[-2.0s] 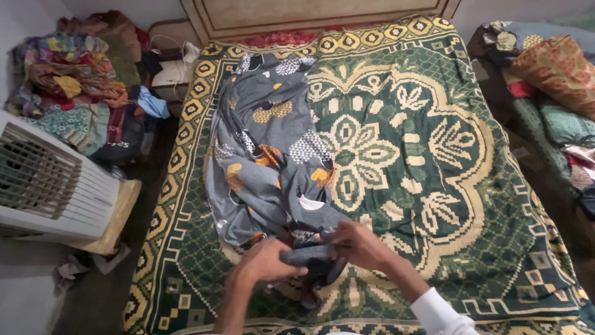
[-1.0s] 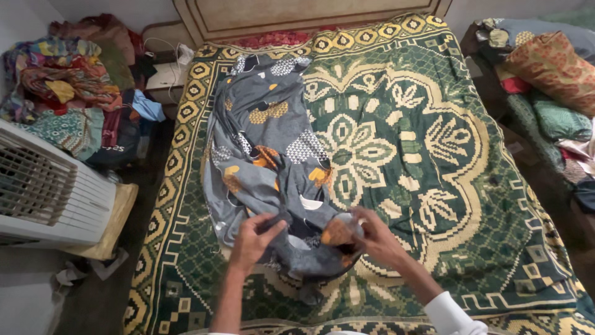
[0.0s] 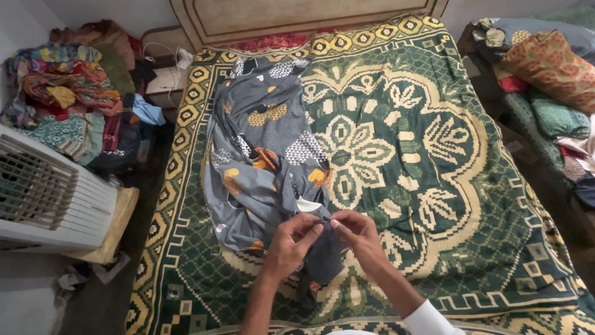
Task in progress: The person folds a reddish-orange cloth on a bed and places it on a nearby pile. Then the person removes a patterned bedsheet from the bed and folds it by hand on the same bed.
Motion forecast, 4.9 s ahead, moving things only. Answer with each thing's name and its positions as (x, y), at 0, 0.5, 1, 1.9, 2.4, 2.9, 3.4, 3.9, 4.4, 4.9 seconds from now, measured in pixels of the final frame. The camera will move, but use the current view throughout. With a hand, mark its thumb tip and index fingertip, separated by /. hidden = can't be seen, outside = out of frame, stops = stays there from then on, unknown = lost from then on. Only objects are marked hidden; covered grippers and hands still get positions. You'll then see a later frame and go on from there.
left hand: (321, 230)/(320, 226) (318, 229)/(315, 216) (308, 219)/(309, 213) (315, 234)/(317, 227) (311, 225)/(311, 220) (308, 207)/(305, 203) (287, 190)/(285, 185) (263, 177)/(260, 172) (235, 160)/(231, 155) (242, 160)/(238, 155)
right hand: (335, 224)/(332, 224) (328, 228)/(325, 227) (326, 241)/(316, 226) (325, 231)/(325, 227) (324, 232)/(324, 229) (303, 236)/(309, 226) (316, 253)/(316, 229) (343, 288)/(328, 262) (318, 258)/(319, 247) (311, 249)/(313, 248)

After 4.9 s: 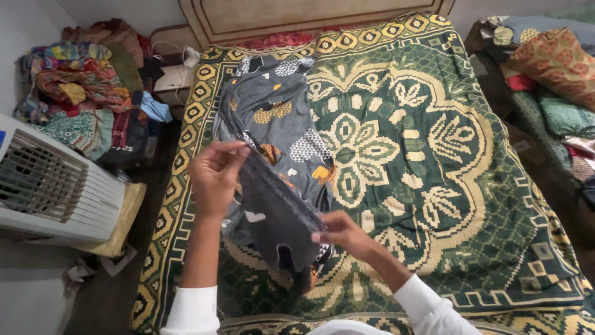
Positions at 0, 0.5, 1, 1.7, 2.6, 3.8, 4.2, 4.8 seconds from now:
left hand: (246, 151)/(242, 146) (188, 145)/(180, 140) (119, 158)/(111, 158) (161, 196)/(152, 192) (242, 218)/(243, 208) (202, 189)/(195, 181) (178, 183)/(170, 177) (99, 170)/(86, 166)
right hand: (312, 241)/(314, 240) (381, 242)/(387, 238) (429, 222)/(424, 211) (417, 224)/(423, 230) (263, 219)/(256, 201) (305, 242)/(300, 225) (326, 240)/(324, 232) (354, 228)/(353, 223)

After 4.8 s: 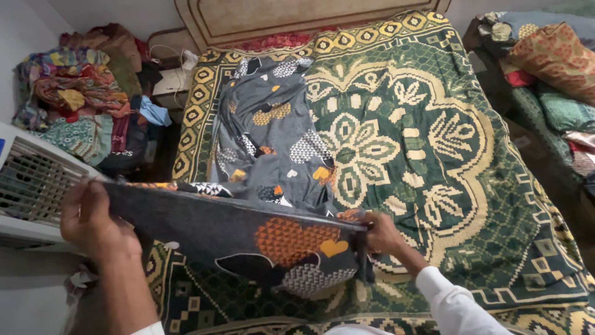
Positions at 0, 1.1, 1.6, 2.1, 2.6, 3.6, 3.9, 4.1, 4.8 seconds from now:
left hand: (98, 184)/(85, 180) (341, 232)/(335, 217) (313, 210)/(313, 203) (242, 187)/(239, 180) (228, 192)/(224, 186) (216, 203)/(210, 198) (216, 212)/(201, 199) (202, 239)/(184, 221) (132, 250)/(135, 234)
right hand: (358, 234)/(357, 229) (341, 227)/(339, 222) (346, 246)/(343, 232) (373, 223)/(372, 231) (400, 242)/(403, 241) (432, 203)/(429, 192) (453, 175)/(451, 169) (499, 170)/(503, 169) (531, 162)/(526, 164)

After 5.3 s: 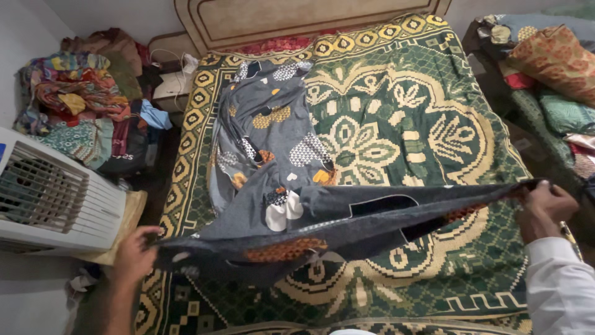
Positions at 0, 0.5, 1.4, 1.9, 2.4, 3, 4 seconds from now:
left hand: (164, 246)/(163, 230) (295, 225)/(305, 209) (331, 229)/(331, 218) (327, 229)/(329, 226) (334, 223)/(336, 215) stops
right hand: (542, 175)/(546, 178) (309, 242)/(307, 213) (338, 230)/(336, 219) (342, 223)/(342, 220) (341, 223)/(340, 212) (364, 209)/(361, 202) (430, 192)/(431, 184)

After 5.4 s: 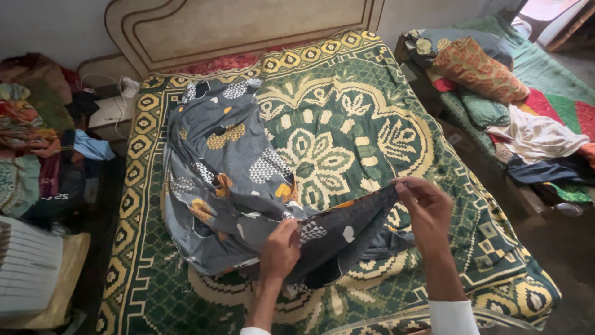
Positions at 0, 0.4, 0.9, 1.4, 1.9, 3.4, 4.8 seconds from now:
grey patterned bedsheet: (239, 197) (240, 198) (241, 198) (245, 198) (248, 201) (258, 196) (306, 188)
left hand: (297, 227)/(298, 221) (291, 236)/(289, 234) (297, 242)/(293, 238) (309, 240)/(301, 238) (289, 233)/(283, 228) (297, 226)/(307, 202) (300, 171)/(307, 169)
right hand: (399, 187)/(399, 180) (407, 181)/(407, 175) (448, 173)/(449, 170) (485, 174)/(486, 175) (481, 177)/(483, 177) (357, 225)/(353, 218) (430, 237)/(431, 232)

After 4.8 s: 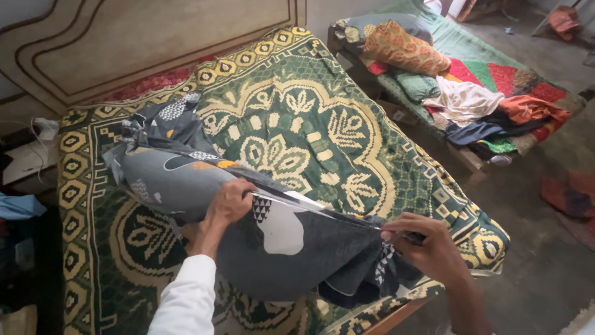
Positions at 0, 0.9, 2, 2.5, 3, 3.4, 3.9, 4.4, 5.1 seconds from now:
grey patterned bedsheet: (256, 212) (268, 222) (240, 243) (243, 240) (237, 240) (248, 241) (273, 236) (291, 237) (251, 261)
left hand: (248, 193)/(255, 188) (261, 207)/(281, 182) (232, 239)/(231, 221) (222, 238)/(220, 230) (215, 246)/(207, 244) (215, 258)/(206, 257) (195, 266)/(190, 255) (191, 261)/(183, 255) (259, 256)/(251, 246)
right hand: (384, 236)/(384, 230) (373, 253)/(371, 247) (376, 223)/(376, 217) (366, 208)/(366, 200) (359, 178)/(359, 176) (389, 150)/(390, 151) (438, 136)/(438, 139) (471, 128)/(471, 127) (272, 268)/(273, 244)

